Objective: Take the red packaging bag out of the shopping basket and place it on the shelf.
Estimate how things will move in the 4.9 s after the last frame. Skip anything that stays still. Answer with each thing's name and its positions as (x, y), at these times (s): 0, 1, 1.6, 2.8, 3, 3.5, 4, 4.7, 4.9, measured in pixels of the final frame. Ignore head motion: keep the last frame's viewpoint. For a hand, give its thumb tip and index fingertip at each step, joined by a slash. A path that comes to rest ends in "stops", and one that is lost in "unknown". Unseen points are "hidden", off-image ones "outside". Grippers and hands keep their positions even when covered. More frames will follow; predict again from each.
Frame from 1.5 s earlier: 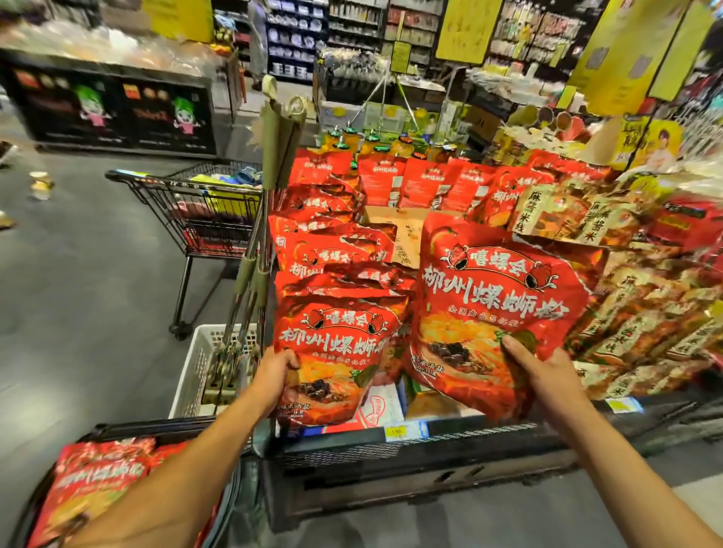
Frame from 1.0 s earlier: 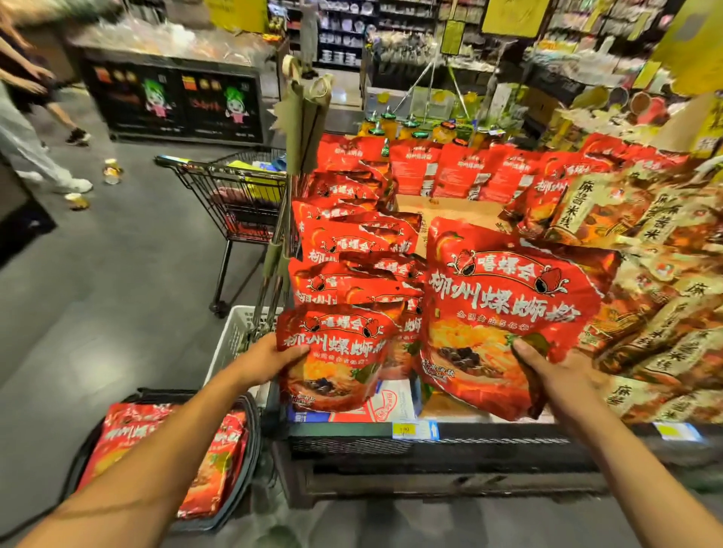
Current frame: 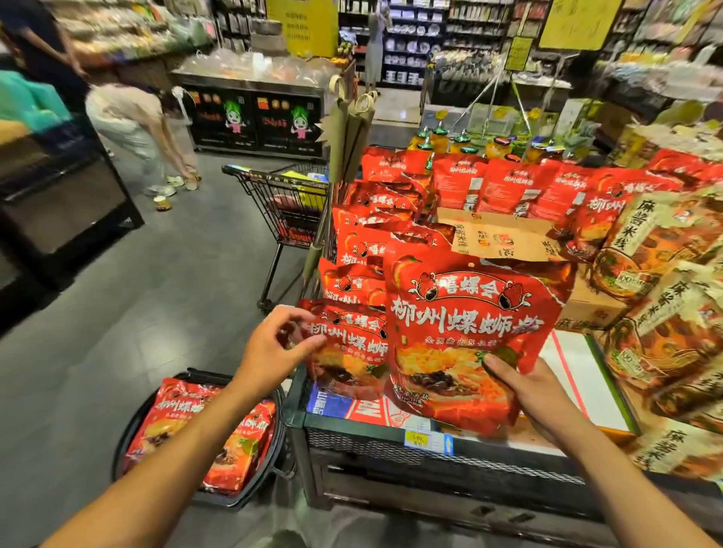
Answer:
red noodle bag: (465, 336) (414, 379) stops
left hand: (323, 339)/(315, 320) (370, 386)/(363, 369) (368, 392)/(362, 372) (126, 437)/(127, 396) (92, 438)/(90, 400) (99, 404)/(99, 390) (142, 418)/(135, 405) (164, 419)/(165, 417) (167, 428)/(173, 418)
right hand: (490, 363)/(484, 338) (431, 386)/(438, 374) (432, 382)/(439, 372) (231, 407)/(266, 372) (192, 405)/(223, 367) (180, 395)/(203, 370) (207, 414)/(226, 398) (236, 432)/(256, 423) (241, 434)/(259, 426)

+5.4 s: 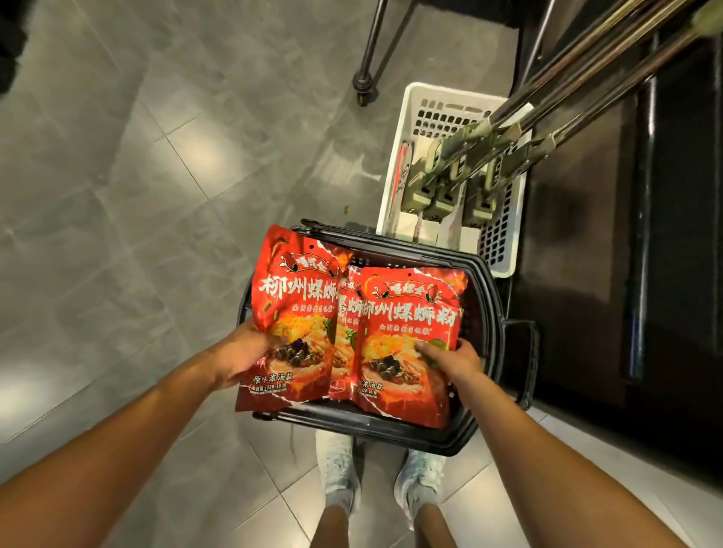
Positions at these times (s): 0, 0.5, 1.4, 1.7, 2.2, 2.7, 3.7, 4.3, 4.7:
red noodle bag: (294, 320) (263, 291) hidden hidden hidden hidden hidden hidden hidden
red noodle bag: (407, 342) (423, 315) hidden hidden hidden hidden hidden hidden hidden
left hand: (292, 340)/(298, 323) (257, 325)/(261, 302) unknown
right hand: (415, 345)/(440, 344) (425, 315)/(432, 310) unknown

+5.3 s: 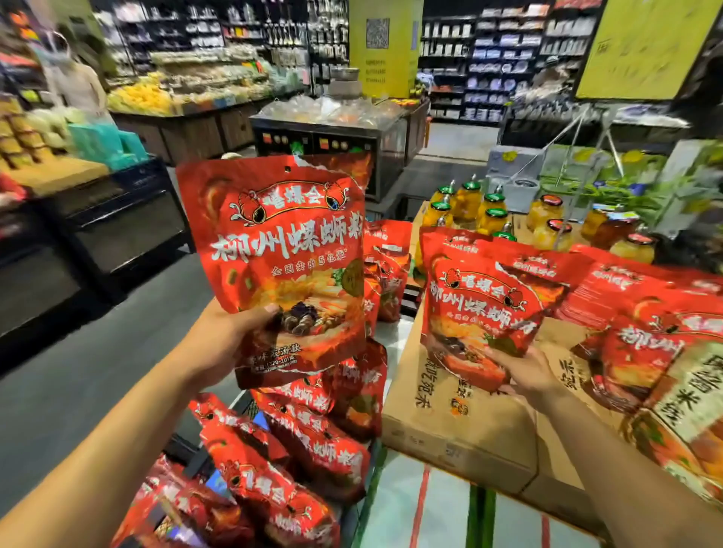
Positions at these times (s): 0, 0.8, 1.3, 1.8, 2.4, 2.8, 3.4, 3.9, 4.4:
red noodle bag: (285, 266) (319, 257) (416, 262) (600, 310) (593, 322) (582, 327) (583, 330) (564, 346) (564, 346)
red noodle bag: (480, 313) (467, 294) (463, 288) stops
left hand: (277, 308)/(283, 289) (315, 301)/(308, 280) (384, 306)/(386, 284) (523, 330)/(532, 311) (524, 326)/(516, 315) (520, 347)/(508, 328) (516, 349)/(506, 325) (455, 311)/(452, 252) (182, 335)/(164, 269)
right hand: (484, 351)/(488, 343) (470, 338)/(476, 321) (549, 320)/(561, 302) (662, 195)/(656, 152) (618, 265)/(625, 265) (601, 281)/(596, 271) (602, 291)/(592, 274) (520, 281)/(525, 230) (244, 314)/(244, 245)

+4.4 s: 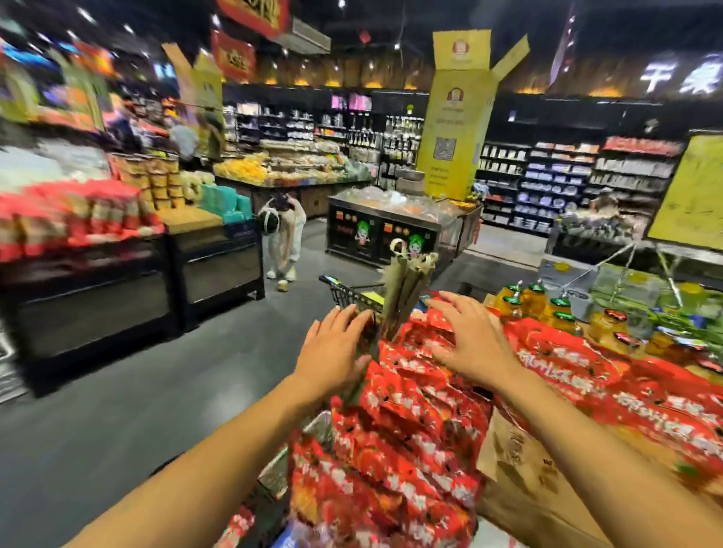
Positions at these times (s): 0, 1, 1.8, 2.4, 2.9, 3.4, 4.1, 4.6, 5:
red noodle bag: hidden (170, 514) (170, 514) (170, 514) (170, 512) (172, 501) (165, 480) (172, 410) (173, 311)
red noodle bag: hidden outside outside outside outside outside outside (229, 452) (246, 342)
left hand: (371, 356)/(366, 308) (10, 449)/(14, 395) (126, 425)/(140, 397) (166, 478)/(178, 459) (168, 508)/(166, 505) (159, 503)/(173, 496) (149, 483)/(159, 478) (154, 416)/(164, 410) (157, 321)/(161, 314)
right hand: (426, 348)/(428, 303) (107, 424)/(125, 384) (174, 443)/(196, 422) (214, 495)/(238, 481) (215, 531)/(240, 517) outside/(233, 546) (195, 535)/(208, 539) (218, 444)/(227, 441) (231, 340)/(239, 337)

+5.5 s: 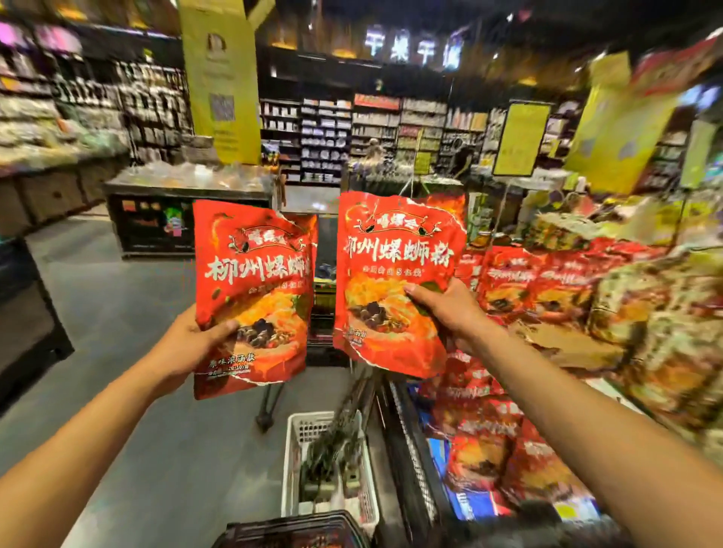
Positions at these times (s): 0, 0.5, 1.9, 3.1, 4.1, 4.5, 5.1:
red noodle bag: (254, 296) (488, 299) (697, 260) (530, 246) (538, 248) (567, 246) (637, 247)
red noodle bag: (398, 282) (712, 328) outside (567, 285) (541, 286) (558, 279) (558, 279)
left hand: (235, 324)/(236, 308) (463, 327)/(463, 312) (670, 276)/(663, 269) (523, 271)/(517, 264) (530, 269)/(530, 260) (564, 261)/(550, 253) (634, 248)/(620, 252)
right hand: (403, 289)/(410, 280) (718, 338)/(715, 324) outside (574, 294)/(570, 291) (551, 292)/(549, 287) (579, 285)/(577, 270) (654, 255)/(643, 246)

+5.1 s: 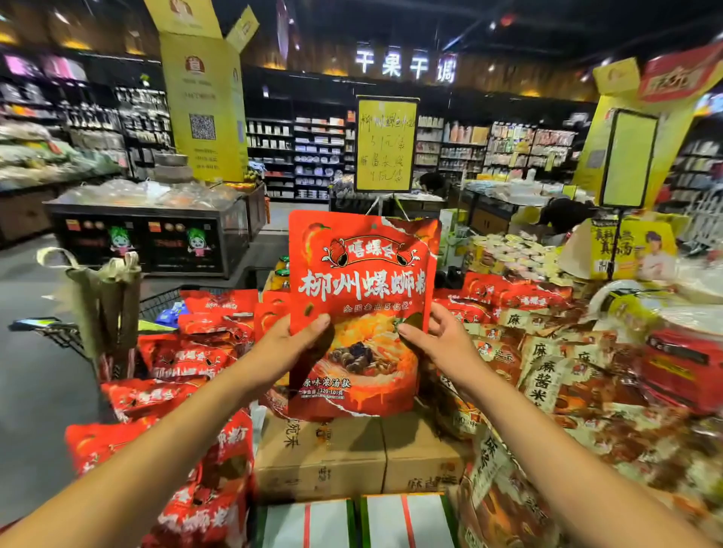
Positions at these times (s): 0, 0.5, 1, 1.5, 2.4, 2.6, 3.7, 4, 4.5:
red noodle bag: (359, 314) (397, 356) (405, 363) (406, 365) (406, 368) (406, 368) hidden hidden hidden
left hand: (329, 319)/(333, 321) (350, 329)/(349, 332) (366, 345)/(359, 322) (369, 351)/(364, 331) (191, 413)/(186, 355) outside outside outside outside
right hand: (396, 328)/(406, 307) (422, 367)/(436, 348) (420, 375)/(433, 362) (419, 373)/(436, 363) (275, 391)/(308, 348) (115, 440)/(163, 375) outside outside outside

